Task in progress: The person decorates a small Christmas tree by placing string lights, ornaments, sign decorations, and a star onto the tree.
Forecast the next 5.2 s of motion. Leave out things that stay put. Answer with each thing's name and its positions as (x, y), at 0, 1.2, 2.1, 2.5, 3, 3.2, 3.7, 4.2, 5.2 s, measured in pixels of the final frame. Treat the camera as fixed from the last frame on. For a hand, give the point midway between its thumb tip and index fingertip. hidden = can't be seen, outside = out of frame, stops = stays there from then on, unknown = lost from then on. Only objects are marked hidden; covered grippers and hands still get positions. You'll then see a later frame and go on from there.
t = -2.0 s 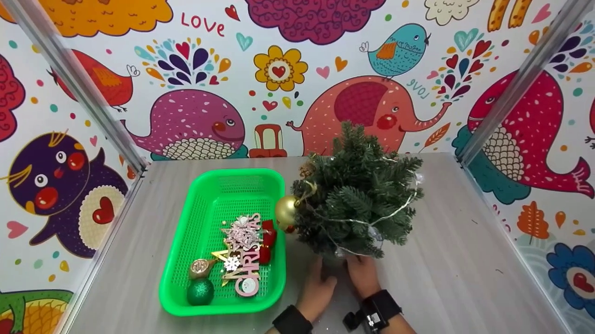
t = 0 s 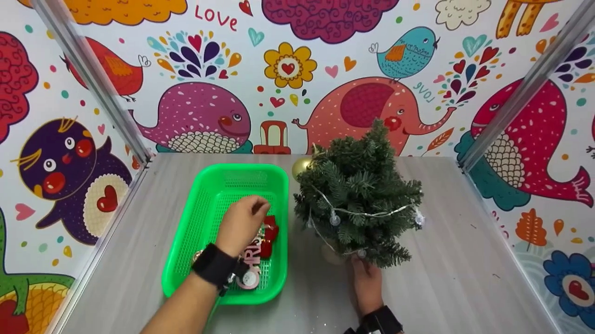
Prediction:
left hand: (269, 214) (258, 206) (333, 300) (340, 295) (343, 243) (343, 231) (340, 245) (336, 246) (219, 241)
right hand: (357, 264) (355, 264) (326, 300) (340, 299) (355, 252) (355, 243) (347, 258) (352, 256) (342, 291)

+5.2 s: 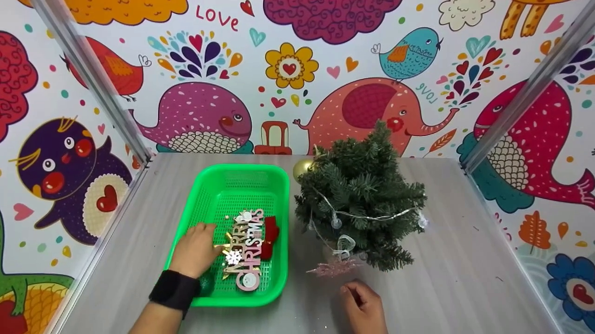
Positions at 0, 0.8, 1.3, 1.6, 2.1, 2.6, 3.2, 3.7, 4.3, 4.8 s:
rose gold ball ornament: hidden hidden hidden hidden hidden hidden hidden hidden (380, 306) (391, 255)
left hand: (219, 242) (209, 261) (212, 249) (214, 239) (251, 238) (321, 288) (336, 296) (354, 304) (379, 289) (389, 227)
right hand: (343, 294) (348, 292) (347, 292) (344, 296) (339, 305) (322, 303) (336, 301) (353, 296) (385, 283) (408, 225)

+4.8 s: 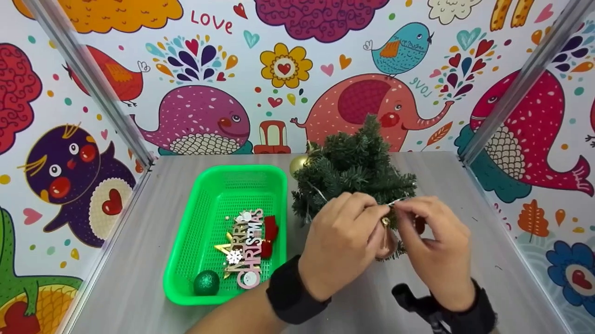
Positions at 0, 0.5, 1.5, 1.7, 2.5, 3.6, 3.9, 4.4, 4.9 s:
rose gold ball ornament: (384, 243) (384, 241) (377, 249) (374, 247) (369, 246) stops
green glitter ball ornament: (206, 283) (206, 283) (206, 283) (206, 283) (206, 283) hidden hidden hidden (319, 316)
left hand: (381, 216) (377, 206) (379, 210) (369, 215) (228, 239) (211, 287) (212, 279) (238, 272) (334, 330)
right hand: (399, 213) (390, 206) (392, 229) (395, 231) (397, 273) (384, 280) (383, 281) (370, 285) (343, 296)

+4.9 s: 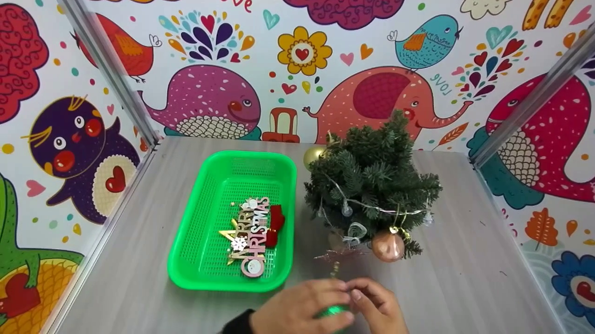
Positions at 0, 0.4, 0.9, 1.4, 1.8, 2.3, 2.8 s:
green glitter ball ornament: (333, 314) (358, 320) (369, 313) (392, 304) (401, 294) (411, 283) (420, 274)
left hand: (342, 327) outside (379, 330) (406, 289) (414, 290) (418, 268) (411, 257)
right hand: (352, 292) (360, 288) (381, 276) (407, 279) (423, 286) (427, 260) (422, 248)

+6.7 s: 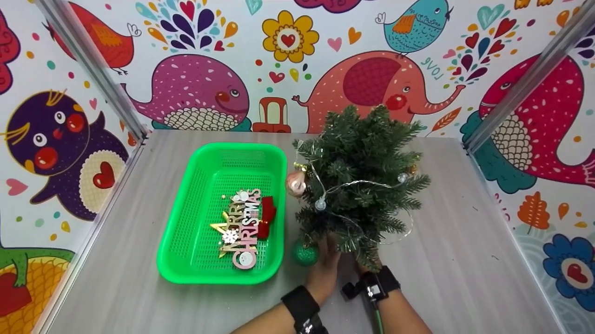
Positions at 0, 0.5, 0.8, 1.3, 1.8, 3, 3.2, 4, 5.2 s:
Merry Christmas sign: (242, 228) (242, 228) (242, 228) (242, 228) (242, 228) (242, 216) (239, 208) (241, 193) (242, 206)
red velvet bow: (266, 217) (266, 217) (266, 217) (266, 217) (266, 217) (266, 217) (259, 211) (254, 203) (253, 218)

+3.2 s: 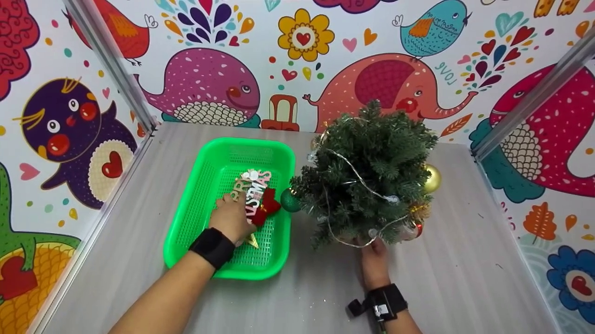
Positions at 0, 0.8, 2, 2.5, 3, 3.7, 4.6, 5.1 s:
Merry Christmas sign: (246, 204) (249, 189) (250, 202) (250, 192) (267, 241) (273, 321) (317, 317) (345, 314)
red velvet bow: (266, 208) (263, 200) (263, 214) (258, 213) (242, 219) stops
left hand: (249, 212) (243, 202) (247, 213) (246, 208) (256, 257) (262, 333) (322, 311) (336, 292)
right hand: (358, 239) (363, 244) (250, 245) (246, 230) (261, 211) (262, 251) (321, 293) (362, 290)

